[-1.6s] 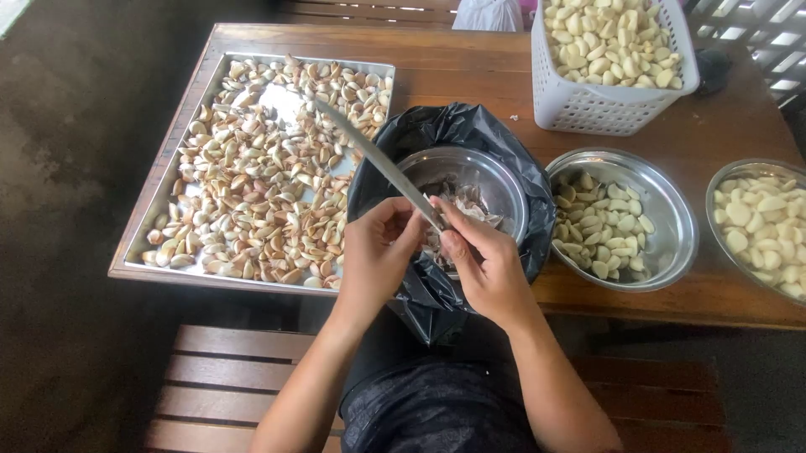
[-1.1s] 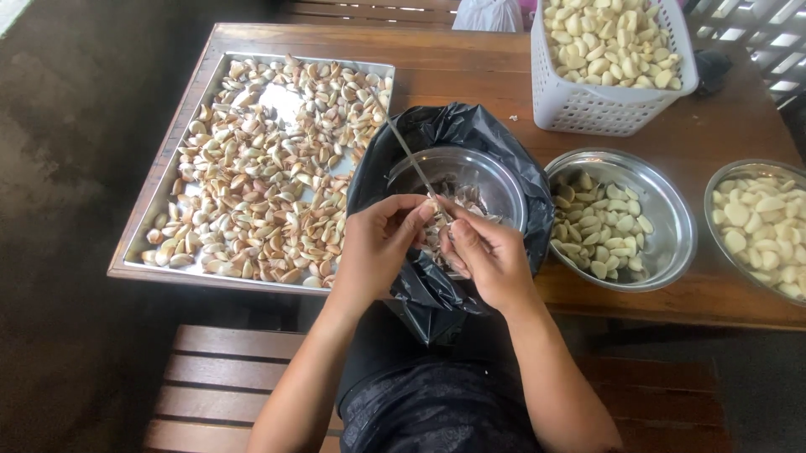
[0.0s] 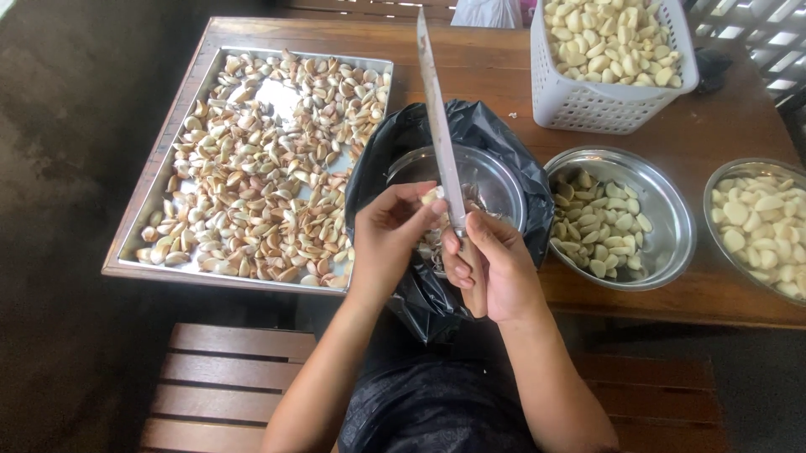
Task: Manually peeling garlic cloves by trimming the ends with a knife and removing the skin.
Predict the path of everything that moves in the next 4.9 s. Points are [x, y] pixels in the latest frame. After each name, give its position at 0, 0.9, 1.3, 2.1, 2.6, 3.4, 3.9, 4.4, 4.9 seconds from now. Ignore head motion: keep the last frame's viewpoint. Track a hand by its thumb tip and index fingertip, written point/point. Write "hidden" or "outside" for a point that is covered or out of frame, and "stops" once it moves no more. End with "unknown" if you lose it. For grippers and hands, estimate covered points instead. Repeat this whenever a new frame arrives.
long kitchen knife: [446, 164] [420, 179] [420, 177] [449, 160] [425, 160] [423, 178] [424, 179] [416, 180] [422, 178]
garlic clove: [433, 196] [418, 199] [428, 205] [417, 210] [564, 203] hidden hidden hidden hidden
left hand: [448, 206]/[436, 188] [420, 200]/[433, 197] [425, 205]/[442, 198] [431, 215]/[424, 189] [554, 214]/[580, 194] [210, 215]/[202, 198] [228, 197]/[218, 194] [235, 198]/[233, 197] [232, 199]/[231, 184]
right hand: [470, 218]/[444, 215] [458, 229]/[455, 181] [460, 227]/[439, 200] [476, 217]/[462, 185] [454, 222]/[455, 214] [446, 225]/[449, 219] [437, 228]/[460, 225] [443, 237]/[446, 181] [448, 233]/[458, 176]

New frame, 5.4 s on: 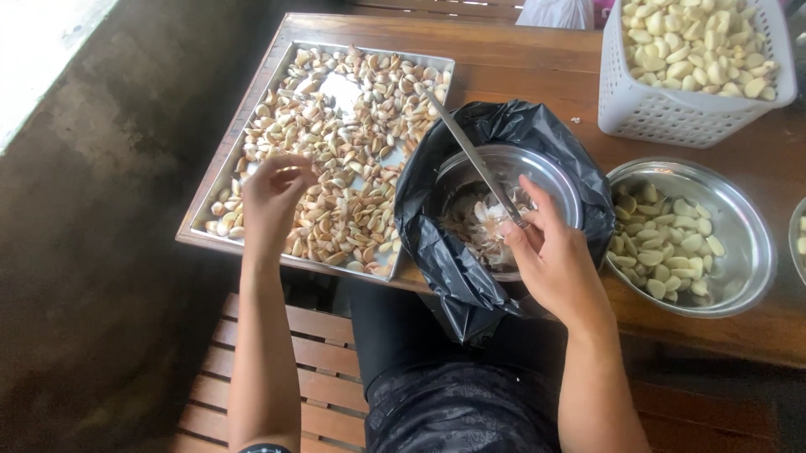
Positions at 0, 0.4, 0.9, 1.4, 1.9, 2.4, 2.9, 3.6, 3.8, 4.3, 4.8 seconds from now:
long kitchen knife: [486, 174] [489, 171] [451, 175] [452, 177] [456, 172] [474, 165] [492, 166] stops
garlic clove: [311, 170] [430, 182] [470, 197] [471, 197] [468, 196] [477, 192] [476, 195] [477, 191] [478, 192] [475, 198] [470, 200]
left hand: [315, 176]/[310, 157] [434, 200]/[424, 181] [473, 214]/[466, 192] [472, 214]/[471, 198] [472, 208]/[471, 195] [477, 205]/[479, 189] [477, 208]/[470, 189] [480, 200]/[470, 180] [483, 202]/[474, 181] [468, 201]/[465, 186] [461, 203]/[463, 186]
right hand: [506, 229]/[521, 183] [516, 225]/[505, 183] [493, 242]/[478, 195] [493, 239]/[472, 200] [491, 231]/[469, 194] [498, 225]/[482, 193] [511, 221]/[491, 194] [512, 225]/[494, 189] [513, 226]/[499, 192] [516, 224]/[493, 199] [513, 224]/[488, 210]

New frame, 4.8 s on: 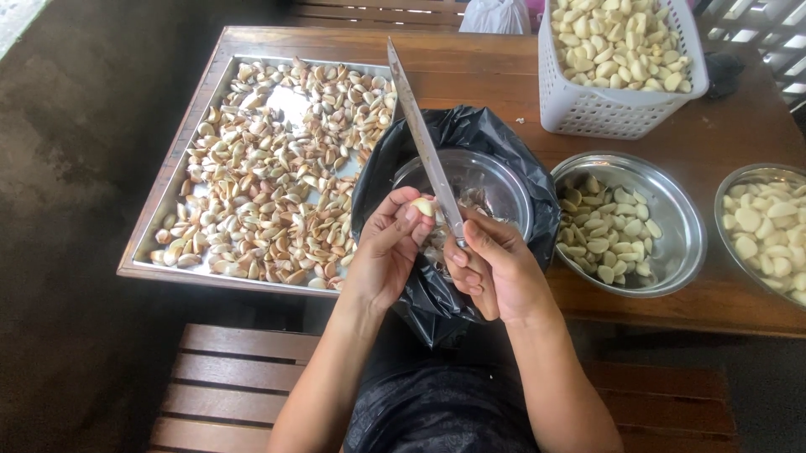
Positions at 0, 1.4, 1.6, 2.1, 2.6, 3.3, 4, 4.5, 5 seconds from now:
long kitchen knife: [437, 176] [442, 174] [425, 186] [420, 195] [451, 167] [424, 193] [453, 159] [442, 173] [430, 199]
left hand: [414, 211]/[415, 193] [409, 208]/[408, 194] [412, 211]/[410, 196] [431, 211]/[425, 192] [422, 218]/[420, 193] [439, 218]/[423, 192] [412, 199]/[418, 187] [635, 189]/[638, 161] [369, 207]/[367, 181]
right hand: [464, 227]/[439, 215] [469, 233]/[438, 202] [459, 243]/[438, 201] [453, 241]/[435, 207] [476, 222]/[465, 187] [461, 239]/[441, 204] [477, 211]/[455, 213] [446, 234]/[470, 216] [450, 243]/[453, 187]

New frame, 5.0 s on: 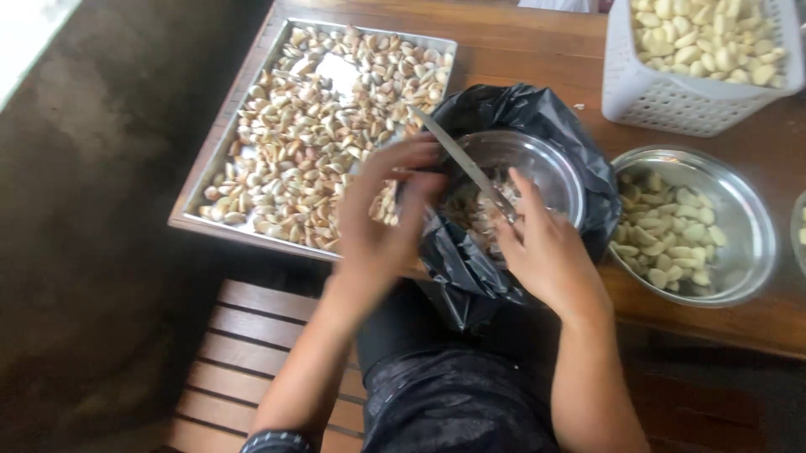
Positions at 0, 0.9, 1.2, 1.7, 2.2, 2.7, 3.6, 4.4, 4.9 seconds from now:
long kitchen knife: [481, 180] [501, 163] [494, 155] [472, 159] [474, 166] [463, 175] [476, 169] [510, 143] [475, 158]
garlic clove: hidden [310, 153] [354, 152] [480, 189] [476, 189] [476, 206] [476, 192] [466, 177] [481, 186]
left hand: [426, 180]/[429, 152] [308, 155]/[311, 154] [348, 158]/[344, 144] [477, 199]/[480, 164] [471, 188]/[476, 176] [471, 196]/[482, 203] [477, 188]/[476, 189] [467, 183]/[474, 162] [482, 188]/[481, 189]
right hand: [498, 228]/[508, 169] [512, 221]/[536, 159] [524, 211]/[525, 166] [512, 224]/[499, 174] [513, 228]/[492, 186] [515, 234]/[492, 187] [506, 217]/[482, 186] [534, 200]/[512, 179] [510, 214]/[490, 183]

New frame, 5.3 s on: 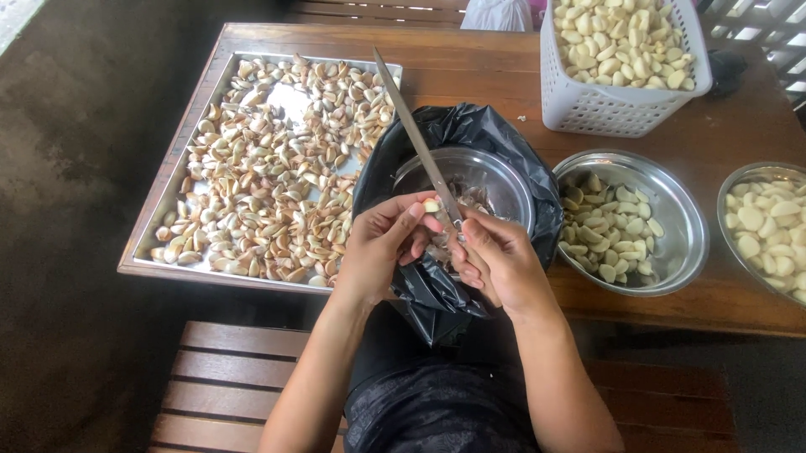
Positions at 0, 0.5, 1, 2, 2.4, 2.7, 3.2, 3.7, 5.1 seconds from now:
long kitchen knife: [435, 174] [438, 169] [425, 174] [451, 163] [429, 173] [435, 168] [427, 193] [424, 184] [412, 191]
garlic clove: [432, 205] [432, 205] [427, 204] [413, 192] hidden hidden hidden hidden hidden
left hand: [423, 204]/[435, 194] [418, 201]/[436, 194] [437, 206]/[434, 196] [408, 193]/[419, 172] [598, 216]/[599, 146] [515, 242]/[517, 182] [257, 232]/[251, 221] [313, 190]/[313, 174] [418, 218]/[412, 202]
right hand: [468, 226]/[443, 201] [467, 223]/[440, 206] [458, 228]/[439, 202] [477, 201]/[454, 213] [458, 224]/[468, 240] [449, 230]/[478, 245] [450, 241]/[460, 197] [447, 243]/[460, 185] [451, 240]/[429, 203]

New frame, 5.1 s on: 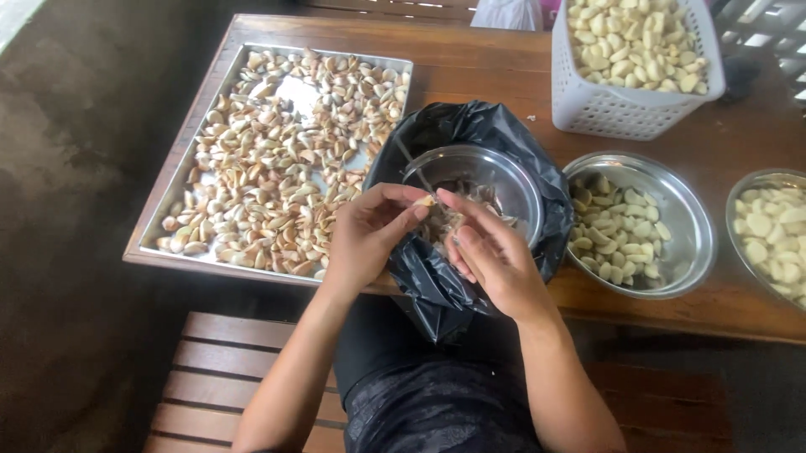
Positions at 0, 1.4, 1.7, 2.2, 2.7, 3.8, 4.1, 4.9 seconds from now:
long kitchen knife: [426, 184] [451, 162] [471, 158] [432, 185] [420, 176] [459, 167] [473, 150] [437, 161]
garlic clove: [424, 201] [451, 198] [441, 193] [440, 200] [439, 213] [430, 206] [426, 205] hidden
left hand: [430, 211]/[424, 195] [463, 204]/[456, 188] [441, 196]/[448, 182] [446, 210]/[442, 181] [445, 214]/[441, 201] [425, 207]/[432, 190] [431, 215]/[429, 188] [553, 187]/[551, 140]
right hand: [463, 234]/[442, 197] [477, 224]/[457, 194] [493, 216]/[472, 191] [470, 233]/[459, 190] [466, 228]/[444, 197] [485, 217]/[471, 192] [499, 207]/[486, 184] [457, 219]/[482, 230]

